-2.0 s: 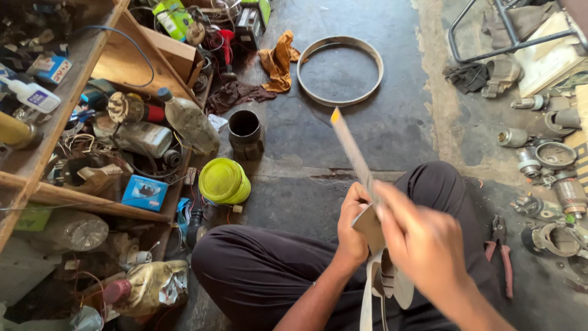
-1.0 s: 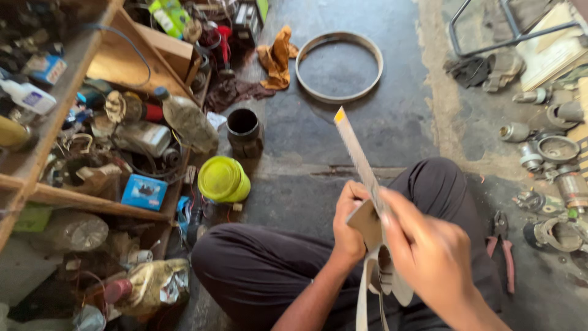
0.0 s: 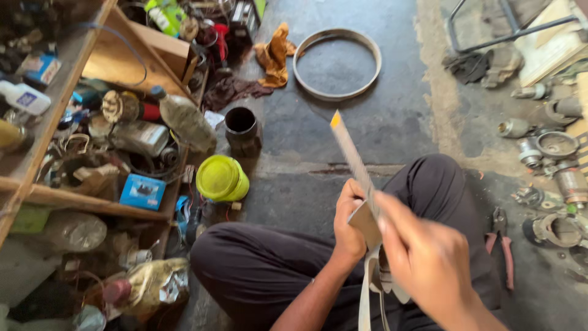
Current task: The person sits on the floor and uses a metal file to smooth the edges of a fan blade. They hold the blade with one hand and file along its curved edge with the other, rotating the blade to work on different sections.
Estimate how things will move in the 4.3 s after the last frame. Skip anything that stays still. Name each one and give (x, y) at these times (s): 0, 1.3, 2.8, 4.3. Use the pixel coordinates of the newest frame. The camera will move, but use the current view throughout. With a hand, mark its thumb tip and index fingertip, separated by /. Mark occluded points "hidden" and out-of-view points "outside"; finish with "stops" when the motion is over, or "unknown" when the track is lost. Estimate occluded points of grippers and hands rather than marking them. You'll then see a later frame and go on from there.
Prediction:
beige plastic fan blade: (376, 263) (383, 260) (396, 235) (398, 251)
flat serrated metal file with yellow tip: (367, 188) (378, 177) (407, 191) (433, 203)
left hand: (360, 200)/(368, 199) (362, 203)/(373, 199) (386, 201)/(389, 191) (381, 199)/(438, 214)
right hand: (383, 220)/(380, 193) (383, 191)/(384, 170) (410, 219)/(421, 192) (436, 241)/(445, 208)

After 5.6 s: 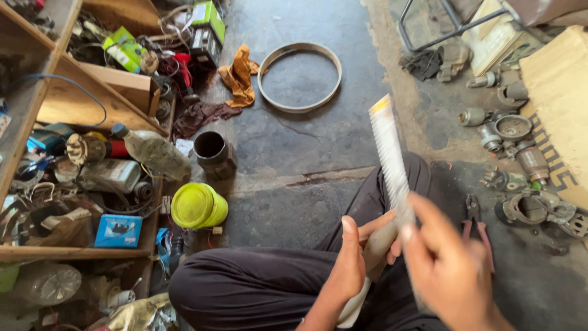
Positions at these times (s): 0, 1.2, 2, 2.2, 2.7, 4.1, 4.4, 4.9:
beige plastic fan blade: (376, 257) (368, 245) (363, 242) (358, 241) (358, 243) (355, 238) (348, 238) (336, 248)
flat serrated metal file with yellow tip: (400, 198) (412, 219) (397, 221) (394, 225) (403, 232) (409, 231) (415, 229) (456, 191)
left hand: (346, 218)/(402, 211) (362, 214)/(358, 202) (356, 197)/(347, 202) (338, 185)/(335, 200) (330, 194)/(326, 205) (333, 187)/(334, 178) (326, 178)/(320, 180) (283, 145)/(279, 179)
right hand: (405, 226)/(411, 196) (412, 226)/(414, 204) (402, 232)/(403, 209) (402, 243)/(403, 220) (411, 246)/(411, 222) (414, 243)/(415, 220) (420, 241)/(422, 217) (464, 226)/(453, 213)

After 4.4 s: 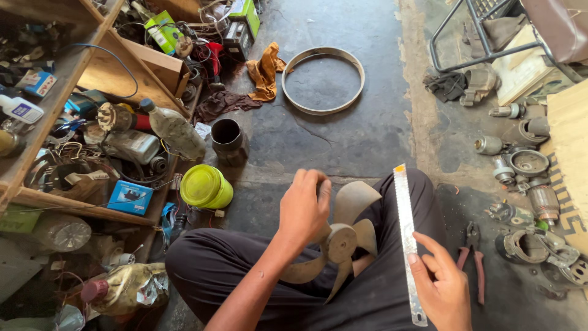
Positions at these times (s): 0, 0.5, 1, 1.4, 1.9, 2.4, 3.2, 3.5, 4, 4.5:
beige plastic fan blade: (341, 242) (327, 249) (334, 260) (322, 267) (333, 272) (338, 282) (340, 278) (345, 282) stops
flat serrated metal file with yellow tip: (409, 246) (457, 215) (368, 238) (374, 238) (327, 226) (323, 218) (336, 193) (339, 185) stops
left hand: (329, 181)/(324, 181) (294, 142)/(284, 173) (312, 178)/(347, 178) (298, 227)/(332, 218) (305, 193)/(327, 203) (313, 194)/(349, 203) (302, 196)/(357, 193) (307, 198)/(358, 197) (312, 200)/(361, 199) (313, 200)/(360, 202)
right hand: (412, 257)/(418, 235) (458, 251)/(450, 236) (380, 270)/(371, 270) (378, 272)/(378, 259) (340, 260)/(338, 231) (339, 244)/(330, 219) (341, 212)/(341, 186) (343, 201)/(344, 176) (344, 195)/(346, 171) (341, 193)/(344, 170)

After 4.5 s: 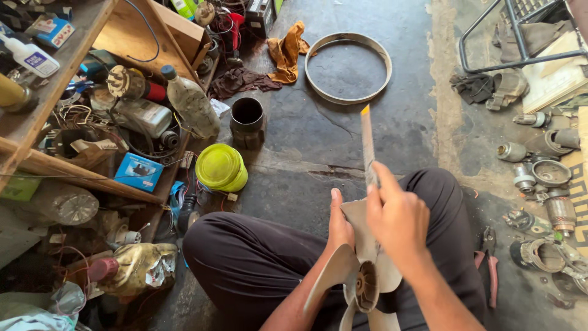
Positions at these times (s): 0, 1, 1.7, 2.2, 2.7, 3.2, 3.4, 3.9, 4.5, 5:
beige plastic fan blade: (363, 279) (363, 282) (350, 287) (352, 288) (356, 289) (358, 287) (360, 284) (362, 281) (361, 285) (358, 285)
flat serrated metal file with yellow tip: (371, 177) (378, 170) (344, 203) (344, 203) (343, 197) (340, 199) (359, 180) (362, 185) (372, 191) (358, 200)
left hand: (334, 192)/(382, 197) (332, 193)/(381, 196) (331, 192)/(387, 198) (330, 192)/(386, 198) (336, 194)/(390, 201) (344, 199)/(385, 196) (334, 189)/(381, 196) stops
right hand: (372, 187)/(376, 163) (378, 182)/(382, 160) (353, 228)/(355, 205) (352, 227)/(355, 204) (350, 223)/(354, 199) (346, 218)/(345, 194) (364, 197)/(368, 171) (365, 200)/(367, 176) (374, 214)/(378, 190) (366, 232)/(370, 205)

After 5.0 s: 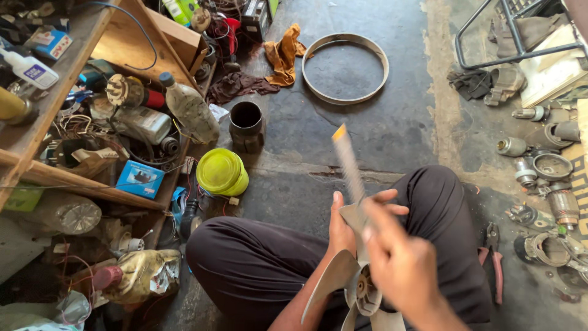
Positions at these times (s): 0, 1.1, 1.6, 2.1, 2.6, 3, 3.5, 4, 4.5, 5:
flat serrated metal file with yellow tip: (359, 200) (357, 202) (362, 191) (369, 184) (372, 178) (362, 186) (352, 193) (359, 188) (367, 184) (369, 182)
right hand: (368, 232)/(371, 205) (366, 229)/(370, 204) (368, 216)/(372, 193) (371, 202)/(375, 177) (374, 194)/(377, 169) (368, 213)/(372, 189) (360, 217)/(363, 193) (365, 210)/(369, 186) (368, 196)/(373, 173) (369, 195)/(373, 173)

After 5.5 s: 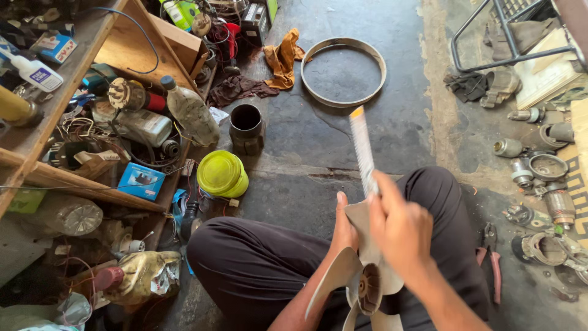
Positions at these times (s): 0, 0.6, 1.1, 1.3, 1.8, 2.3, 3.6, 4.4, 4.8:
beige plastic fan blade: (366, 283) (359, 278) (357, 276) (361, 278) (361, 284) (361, 285) (362, 283) (368, 284) (326, 235)
flat serrated metal file with yellow tip: (370, 186) (399, 209) (370, 229) (369, 211) (363, 215) (360, 213) (363, 228) (372, 183) (432, 214)
left hand: (339, 195)/(385, 194) (322, 188)/(378, 206) (321, 187)/(372, 209) (332, 184)/(381, 196) (333, 189)/(390, 212) (334, 190)/(391, 212) (333, 190)/(376, 211) (341, 196)/(383, 206) (254, 169)/(290, 175)
right hand: (372, 196)/(375, 173) (408, 231)/(405, 209) (379, 247)/(380, 225) (377, 226)/(378, 204) (373, 235)/(374, 212) (369, 233)/(371, 212) (374, 254)/(376, 231) (375, 195)/(375, 172) (435, 225)/(442, 196)

